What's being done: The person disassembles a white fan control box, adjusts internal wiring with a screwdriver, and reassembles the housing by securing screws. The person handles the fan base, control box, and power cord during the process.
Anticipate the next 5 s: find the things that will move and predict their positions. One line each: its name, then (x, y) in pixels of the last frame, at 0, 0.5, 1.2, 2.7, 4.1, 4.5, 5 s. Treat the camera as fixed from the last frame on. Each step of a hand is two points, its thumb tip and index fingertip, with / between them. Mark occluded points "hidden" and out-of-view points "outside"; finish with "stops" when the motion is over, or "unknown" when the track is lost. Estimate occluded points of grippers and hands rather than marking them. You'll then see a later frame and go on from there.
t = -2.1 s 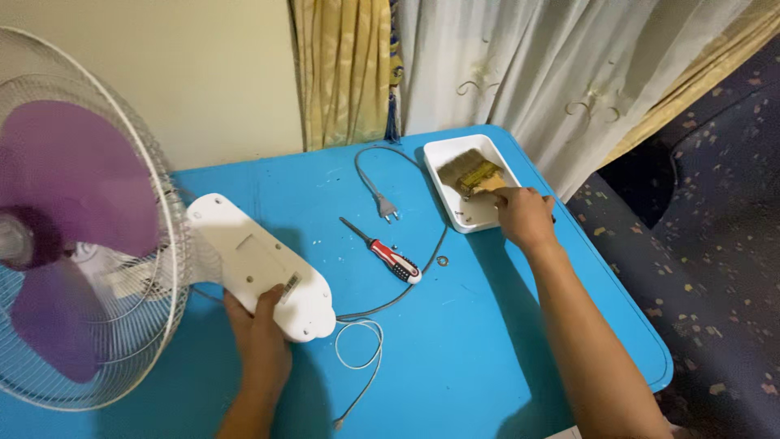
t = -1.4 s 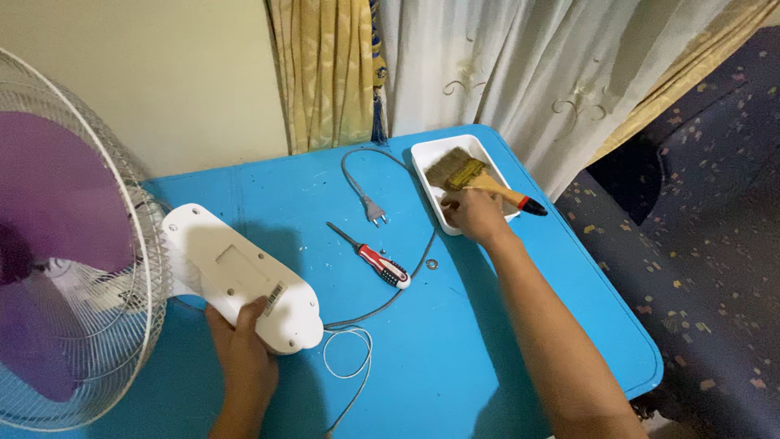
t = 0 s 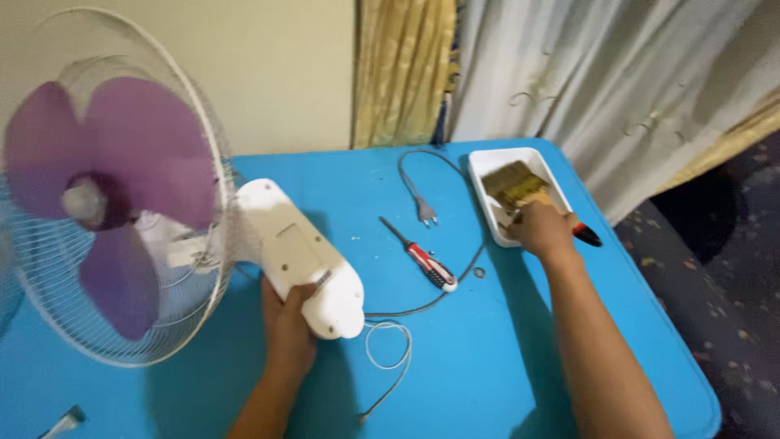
white fan with purple blades: (195, 238) (175, 229) (166, 235) stops
left hand: (310, 289)/(289, 259) (291, 292)/(277, 255) (287, 309)/(274, 258) stops
right hand: (509, 233)/(518, 228) (533, 218)/(531, 213) (321, 239)/(316, 230) (306, 249)/(310, 245) stops

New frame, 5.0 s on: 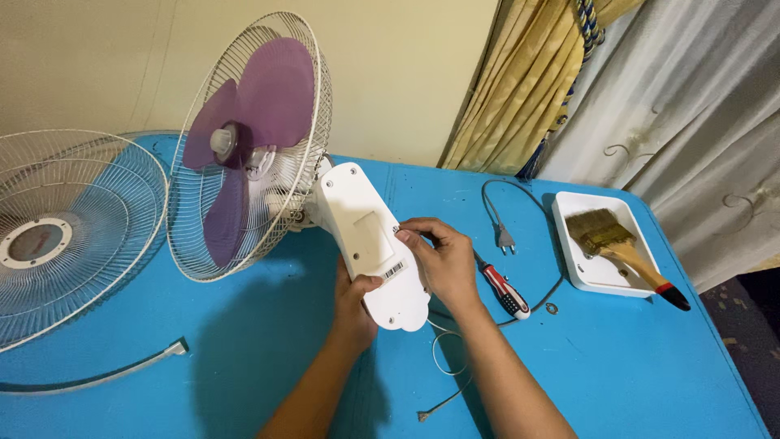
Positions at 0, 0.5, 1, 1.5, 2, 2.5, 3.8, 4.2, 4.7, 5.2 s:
stars-and-stripes screwdriver: (494, 277) (494, 277) (491, 277) (488, 269) (469, 271) (467, 270) (454, 261) stops
right hand: (401, 234)/(402, 227) (430, 219)/(422, 218) (489, 300)/(504, 283) (500, 291)/(504, 264) (482, 289)/(485, 263) (481, 288)/(485, 263) (478, 278)/(480, 249) (481, 279)/(483, 253) stops

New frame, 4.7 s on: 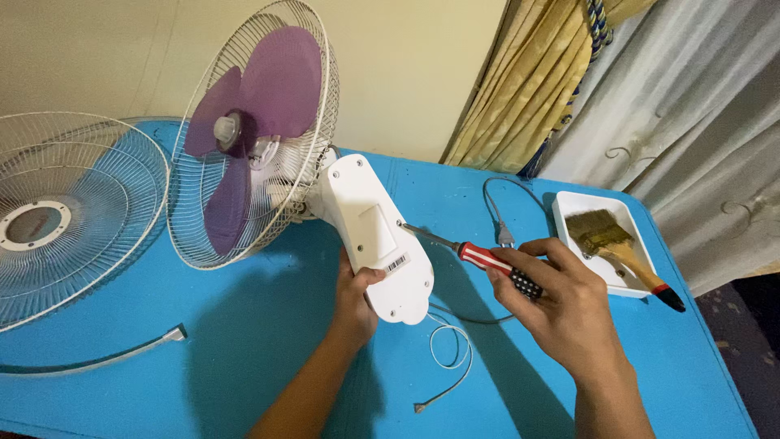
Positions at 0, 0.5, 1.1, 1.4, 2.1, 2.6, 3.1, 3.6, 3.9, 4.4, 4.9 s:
stars-and-stripes screwdriver: (475, 254) (473, 254) (463, 250) (469, 242) (469, 236) (470, 237) (473, 225) (469, 232) (476, 234) (478, 234) (483, 230)
right hand: (492, 275)/(496, 250) (489, 274)/(493, 248) (474, 279)/(474, 249) (485, 258)/(485, 236) (483, 246)/(486, 223) (496, 253)/(502, 227) (528, 214)/(536, 216) (530, 230)/(530, 200) (539, 209)/(530, 206) (538, 209)/(530, 223) (533, 212)/(551, 233)

